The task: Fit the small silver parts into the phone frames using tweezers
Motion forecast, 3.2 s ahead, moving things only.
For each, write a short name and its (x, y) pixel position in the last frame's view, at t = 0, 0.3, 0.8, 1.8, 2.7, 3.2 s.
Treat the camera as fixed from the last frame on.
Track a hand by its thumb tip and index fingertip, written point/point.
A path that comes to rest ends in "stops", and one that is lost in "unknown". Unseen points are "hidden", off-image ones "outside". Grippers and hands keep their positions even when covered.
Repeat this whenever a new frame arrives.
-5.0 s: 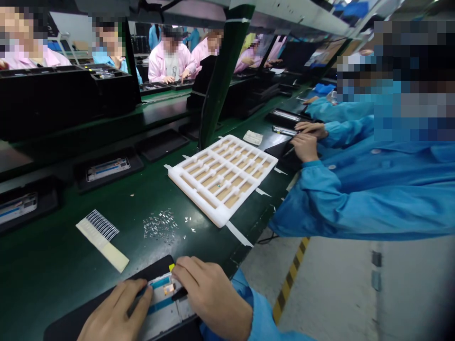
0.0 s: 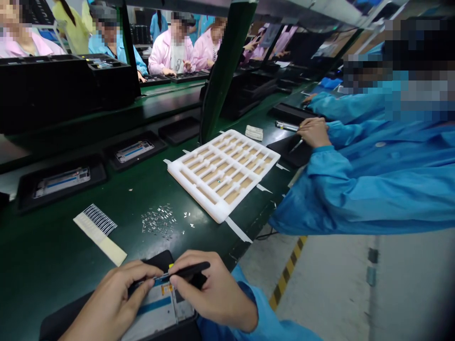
black tweezers: (183, 271) (185, 270) (187, 270) (188, 282) (210, 266) (186, 313)
left hand: (156, 277)/(167, 274) (155, 278)/(166, 274) (157, 277)/(162, 281) (151, 288)/(155, 278) (111, 252)/(117, 248) (145, 298)/(148, 283)
right hand: (174, 279)/(165, 278) (173, 276)/(166, 274) (174, 274)/(166, 274) (172, 282)/(162, 280) (198, 261)/(183, 262) (179, 285)/(168, 289)

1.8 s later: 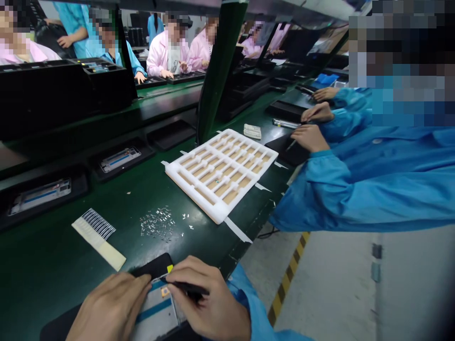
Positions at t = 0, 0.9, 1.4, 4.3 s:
black tweezers: (186, 286) (208, 269) (185, 318) (221, 247)
phone frame with blue strips: (155, 311) (148, 309) (158, 311) (138, 149)
left hand: (149, 293)/(154, 283) (110, 257)/(116, 252) (144, 304)/(147, 288) (199, 150)/(193, 145)
right hand: (171, 287)/(161, 285) (196, 265)/(181, 266) (178, 289)/(166, 293) (226, 240)/(206, 240)

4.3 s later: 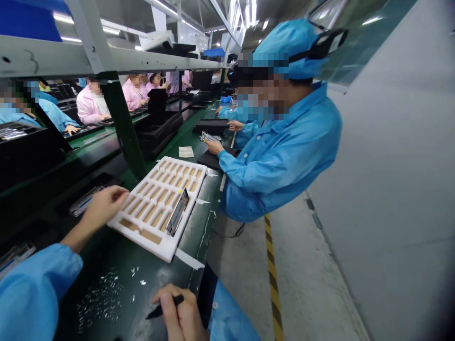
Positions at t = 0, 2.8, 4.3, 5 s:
black tweezers: (165, 306) (134, 337) outside outside
phone frame with blue strips: (178, 212) hidden outside outside
right hand: (165, 295)/(151, 302) outside outside outside

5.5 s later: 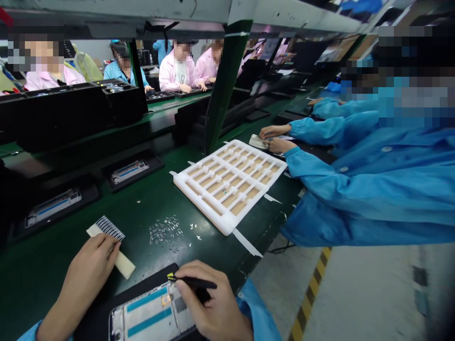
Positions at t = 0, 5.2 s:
black tweezers: (194, 281) (215, 245)
left hand: (119, 242)/(117, 242) (228, 248)/(225, 255)
right hand: (182, 282)/(174, 281) (190, 246)/(191, 244)

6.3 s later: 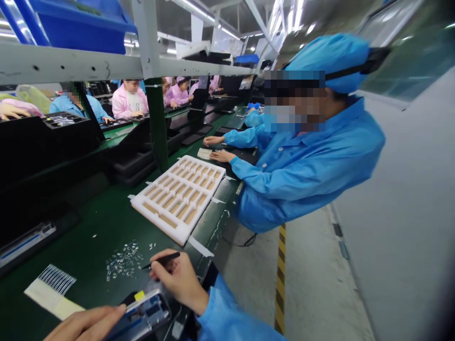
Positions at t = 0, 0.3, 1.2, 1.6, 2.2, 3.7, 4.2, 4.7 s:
black tweezers: (161, 260) (168, 273) (144, 313) (146, 318) (147, 334) outside (149, 337) (148, 340)
right hand: (148, 260)/(150, 262) (151, 280)/(152, 280) (133, 326)/(125, 327) (135, 326)/(126, 326) (134, 336)/(121, 334) (131, 339)/(115, 336) (149, 318)/(135, 332) (149, 320)/(136, 335)

